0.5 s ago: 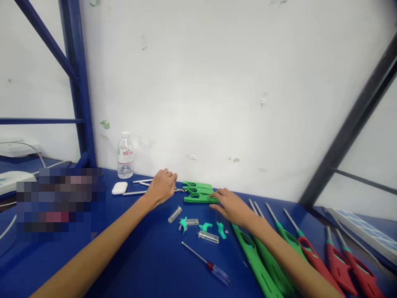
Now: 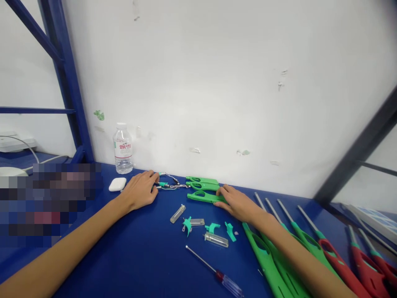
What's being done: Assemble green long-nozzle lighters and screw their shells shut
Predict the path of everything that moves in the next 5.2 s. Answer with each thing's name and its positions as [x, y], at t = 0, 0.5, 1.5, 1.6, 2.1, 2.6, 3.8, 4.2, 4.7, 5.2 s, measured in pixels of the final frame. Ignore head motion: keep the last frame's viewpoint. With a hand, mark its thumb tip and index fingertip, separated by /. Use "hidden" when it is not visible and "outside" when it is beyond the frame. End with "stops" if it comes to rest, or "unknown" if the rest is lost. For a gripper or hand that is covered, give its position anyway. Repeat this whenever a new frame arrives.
green lighter shell half with inner ribs: [208, 197] [205, 205] [207, 214] [216, 203] [222, 207] [221, 209] [220, 209] [214, 205] stops
green lighter shell half: [208, 200] [205, 209] [190, 282] stops
metal nozzle tube with teal collar and wires: [160, 189] [159, 190] [165, 191] [169, 194] [169, 195] [171, 194] [175, 192] [177, 193] [181, 198] [183, 195]
metal nozzle tube with teal collar and wires: [163, 184] [163, 184] [160, 187] [162, 189] [159, 184] [162, 184] [163, 185] [163, 185] [163, 185] [178, 203]
left hand: [161, 189]/[160, 180] [160, 194]/[160, 186] [166, 194]/[165, 186] [167, 196]/[166, 189] [171, 204]/[172, 195] [172, 204]/[172, 196] [175, 202]/[175, 194] [176, 204]/[176, 194] [179, 208]/[178, 200] [180, 207]/[178, 199]
right hand: [216, 205]/[214, 195] [216, 218]/[217, 213] [217, 227]/[217, 222] [223, 211]/[224, 209] [228, 210]/[230, 208] [230, 206]/[230, 209] [227, 207]/[227, 211] [214, 217]/[207, 212] [204, 208]/[194, 203] [200, 213]/[193, 200]

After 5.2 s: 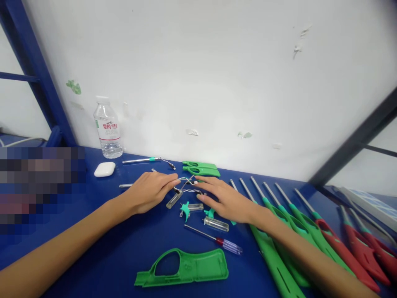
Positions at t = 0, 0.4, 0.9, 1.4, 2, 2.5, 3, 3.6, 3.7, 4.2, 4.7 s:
green lighter shell half with inner ribs: [215, 190] [215, 190] [215, 190] [215, 190] [220, 193] [220, 190] [221, 185] [194, 264] [195, 250] [192, 275] [192, 275]
green lighter shell half: [187, 269] [187, 269] [187, 269] [187, 269] [187, 269] [187, 269] [187, 269] [196, 243] [198, 231] [196, 227] [200, 225]
metal nozzle tube with teal collar and wires: [179, 180] [174, 167] [179, 179] [178, 178] [178, 177] [178, 178] [175, 170] [174, 167] [174, 168] [172, 181] [184, 210]
left hand: [176, 192]/[173, 185] [174, 181]/[171, 175] [177, 191]/[174, 186] [178, 190]/[172, 187] [177, 189]/[171, 187] [176, 191]/[170, 188] [175, 185]/[170, 182] [175, 182]/[168, 180] [175, 182]/[168, 180] [181, 187]/[171, 189] [179, 215]/[190, 226]
right hand: [198, 198]/[190, 185] [196, 197]/[190, 188] [218, 193]/[208, 194] [222, 200]/[217, 201] [224, 192]/[222, 197] [226, 198]/[223, 194] [232, 185]/[224, 185] [207, 270]/[228, 279] [207, 253]/[224, 263] [205, 249]/[211, 254] [208, 227]/[205, 208]

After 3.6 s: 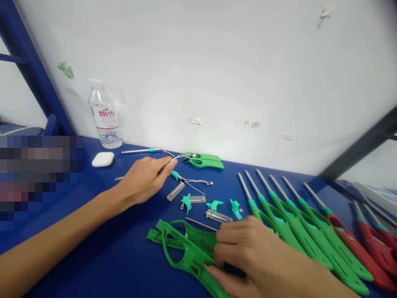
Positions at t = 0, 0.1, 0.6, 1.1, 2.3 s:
green lighter shell half with inner ribs: [195, 260] [196, 245] [192, 273] stops
green lighter shell half: [197, 238] [200, 225] [198, 222] [202, 220] [202, 220]
metal nozzle tube with teal collar and wires: [175, 158] [175, 159] [172, 172] [185, 203] [177, 224]
left hand: [175, 174]/[169, 172] [176, 174]/[169, 172] [182, 179]/[172, 181] [179, 208]/[191, 220] [190, 237]/[192, 238]
right hand: [209, 266]/[232, 277] [209, 248]/[227, 259] [207, 246]/[214, 250] [211, 222]/[207, 202] [208, 237]/[203, 234]

